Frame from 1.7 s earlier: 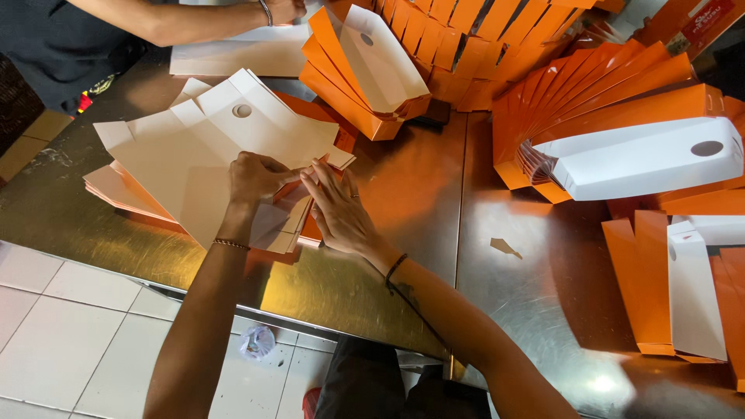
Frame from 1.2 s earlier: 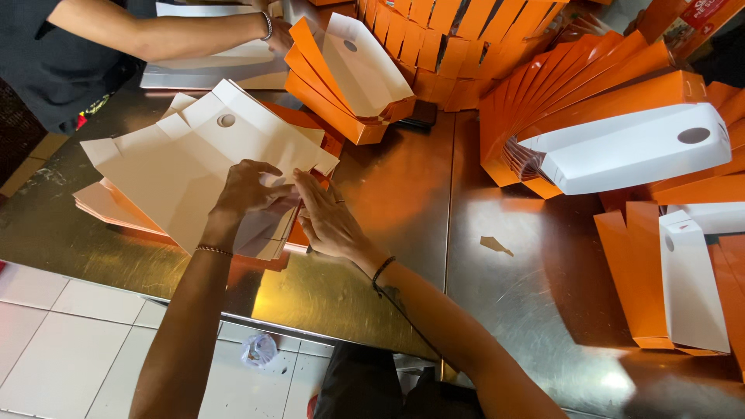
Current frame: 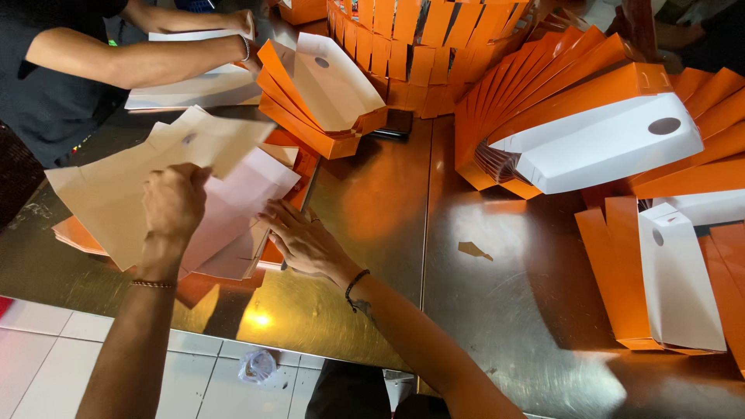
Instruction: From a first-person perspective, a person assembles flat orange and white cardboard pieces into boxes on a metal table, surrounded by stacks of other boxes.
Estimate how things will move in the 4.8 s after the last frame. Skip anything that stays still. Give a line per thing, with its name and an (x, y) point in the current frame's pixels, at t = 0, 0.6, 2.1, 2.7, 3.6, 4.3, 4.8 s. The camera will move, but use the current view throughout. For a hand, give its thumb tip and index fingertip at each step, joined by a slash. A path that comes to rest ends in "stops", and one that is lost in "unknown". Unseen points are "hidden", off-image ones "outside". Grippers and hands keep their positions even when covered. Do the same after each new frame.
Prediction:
orange and white cardboard box blank: (175, 175) (304, 222) (472, 113) (481, 115) (503, 116) (474, 111) (486, 73)
left hand: (207, 177)/(202, 184) (373, 260)/(377, 228) (519, 127)/(535, 104) (531, 126)/(546, 109) (528, 160)/(530, 143) (521, 151)/(542, 139) (499, 136)/(521, 132)
right hand: (274, 241)/(260, 222) (374, 176)/(366, 192) (544, 125)/(527, 149) (547, 130)/(535, 156) (549, 136)/(549, 173) (498, 177)/(547, 135) (501, 146)/(545, 87)

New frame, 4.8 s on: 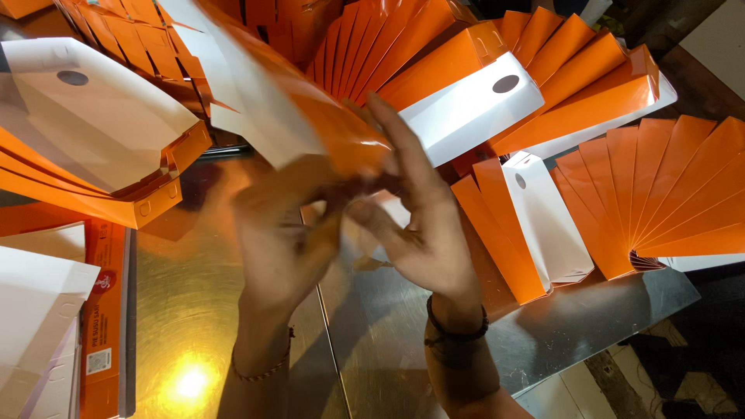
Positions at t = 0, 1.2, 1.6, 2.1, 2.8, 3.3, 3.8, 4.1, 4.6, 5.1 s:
orange and white cardboard box blank: (285, 105) (207, 174) (208, 168) (202, 252) (264, 164) (311, 285) (240, 333) (261, 317) (281, 294) (288, 288)
left hand: (340, 193)/(366, 183) (344, 188)/(327, 149) (374, 235)/(349, 186) (240, 241)/(247, 233) (364, 326)/(343, 254) (340, 396)/(334, 390) (346, 392)/(341, 406) (342, 380)/(341, 369) (350, 387)/(354, 370) (357, 394)/(356, 384)
right hand: (348, 202)/(377, 109) (391, 157)/(382, 156) (412, 154)/(390, 165) (384, 206)/(389, 194) (355, 249)/(361, 242) (365, 372)/(373, 338) (357, 394)/(363, 371) (360, 379)/(365, 372) (367, 368)/(365, 361) (365, 375)/(363, 365)

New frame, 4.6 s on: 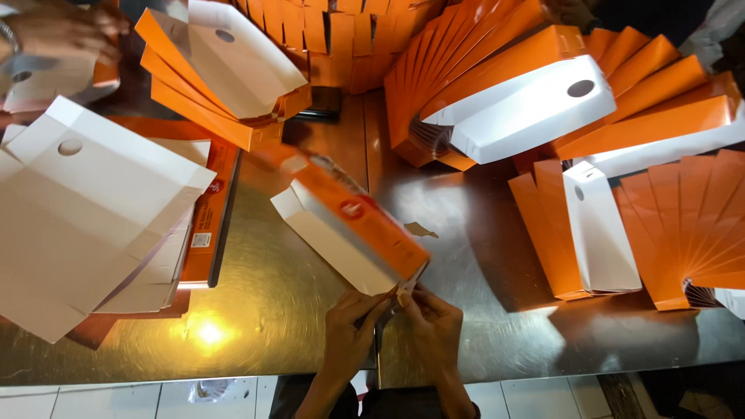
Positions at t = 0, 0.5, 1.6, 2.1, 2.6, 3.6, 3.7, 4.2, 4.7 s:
orange and white cardboard box blank: (347, 221) (353, 218) (315, 259) (325, 288) (366, 260) (336, 223) (338, 220) (313, 209) (324, 209)
left hand: (386, 308)/(392, 296) (390, 315)/(391, 307) (333, 361)/(329, 333) (348, 340)/(343, 317) (332, 351)/(336, 341) (369, 282)/(400, 264) (376, 270)/(398, 259) (362, 241)/(367, 245) (383, 245)/(395, 243)
right hand: (402, 302)/(401, 299) (400, 305)/(399, 299) (390, 335)/(396, 329) (436, 312)/(437, 290) (422, 316)/(422, 260) (416, 287)/(415, 286) (414, 278)/(413, 279) (401, 240)/(402, 239) (399, 247)/(400, 249)

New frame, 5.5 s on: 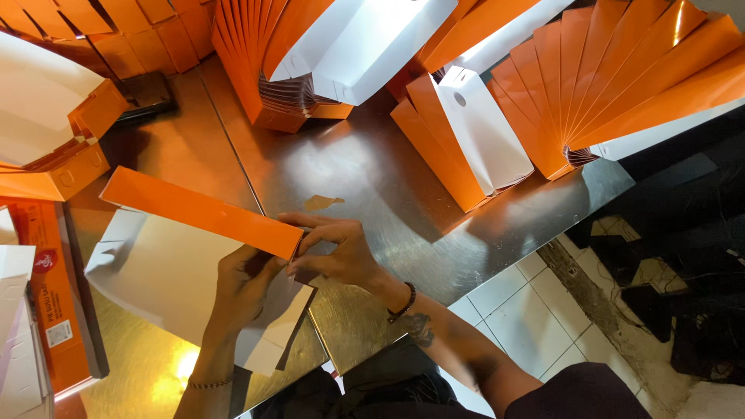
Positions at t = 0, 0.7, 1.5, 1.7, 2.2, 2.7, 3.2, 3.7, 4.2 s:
orange and white cardboard box blank: (198, 262) (201, 266) (206, 237) (210, 231) (189, 246) (188, 257) (182, 266) (179, 270) (176, 269)
left hand: (286, 263)/(290, 250) (286, 279)/(291, 260) (286, 274)/(284, 262) (284, 267)/(286, 248) (275, 249)/(281, 252) (276, 253)/(284, 255) (271, 263)/(277, 271) (270, 256)/(278, 262) (273, 250)/(280, 259)
right hand: (286, 275)/(295, 261) (281, 303)/(269, 232) (278, 277)/(279, 223) (282, 260)/(287, 227) (286, 245)/(286, 229) (280, 250)/(282, 243) (283, 266)/(284, 267) (275, 265)/(279, 269) (279, 263)/(282, 255)

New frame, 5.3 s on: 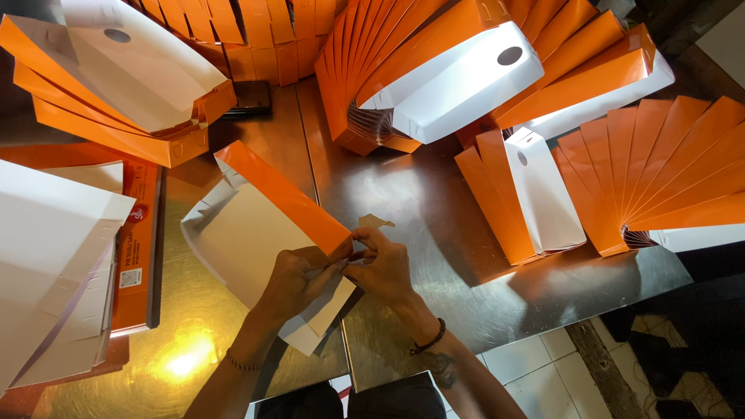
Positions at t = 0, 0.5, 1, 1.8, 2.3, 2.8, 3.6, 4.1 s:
orange and white cardboard box blank: (270, 239) (329, 186) (335, 163) (310, 173) (291, 171) (271, 184) (329, 184) (278, 217)
left hand: (348, 266)/(338, 281) (341, 321)/(350, 255) (319, 252)/(330, 251) (333, 253)/(339, 248) (342, 262)/(344, 253) (341, 264)/(341, 254) (340, 268)/(335, 257) (312, 271)/(297, 244)
right hand: (341, 272)/(351, 244) (367, 242)/(377, 227) (374, 239)/(398, 204) (355, 246)/(357, 243) (342, 263)/(342, 256) (344, 269)/(348, 264) (384, 235)/(396, 211) (338, 269)/(369, 283)

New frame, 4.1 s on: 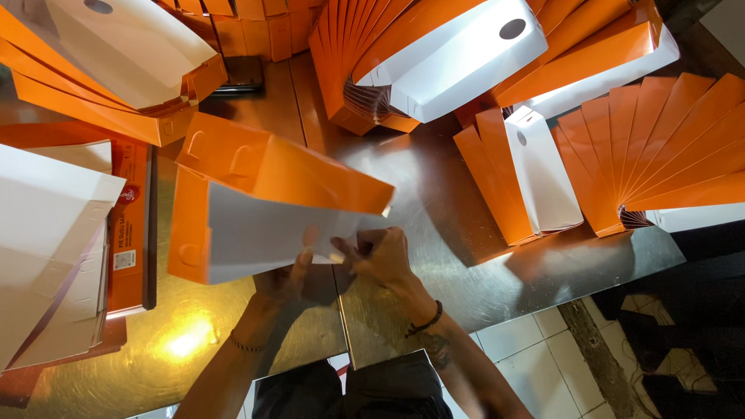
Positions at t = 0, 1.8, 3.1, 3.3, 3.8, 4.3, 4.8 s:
orange and white cardboard box blank: (274, 198) (231, 137) (138, 67) (136, 56) stops
orange and white cardboard box blank: (47, 230) (47, 230) (47, 230) (47, 230) outside (94, 239) (277, 288)
left hand: (309, 252)/(293, 225) (279, 228)/(273, 213) (332, 249)/(333, 233) (315, 263)/(327, 248) (323, 260)/(332, 269) (365, 295)/(363, 298) (380, 250)/(344, 266)
right hand: (336, 250)/(366, 264) (288, 226)/(279, 238) (144, 140)/(88, 104) (52, 196)/(17, 147) (27, 267)/(61, 187) (216, 210)/(221, 180) (357, 209)/(354, 200)

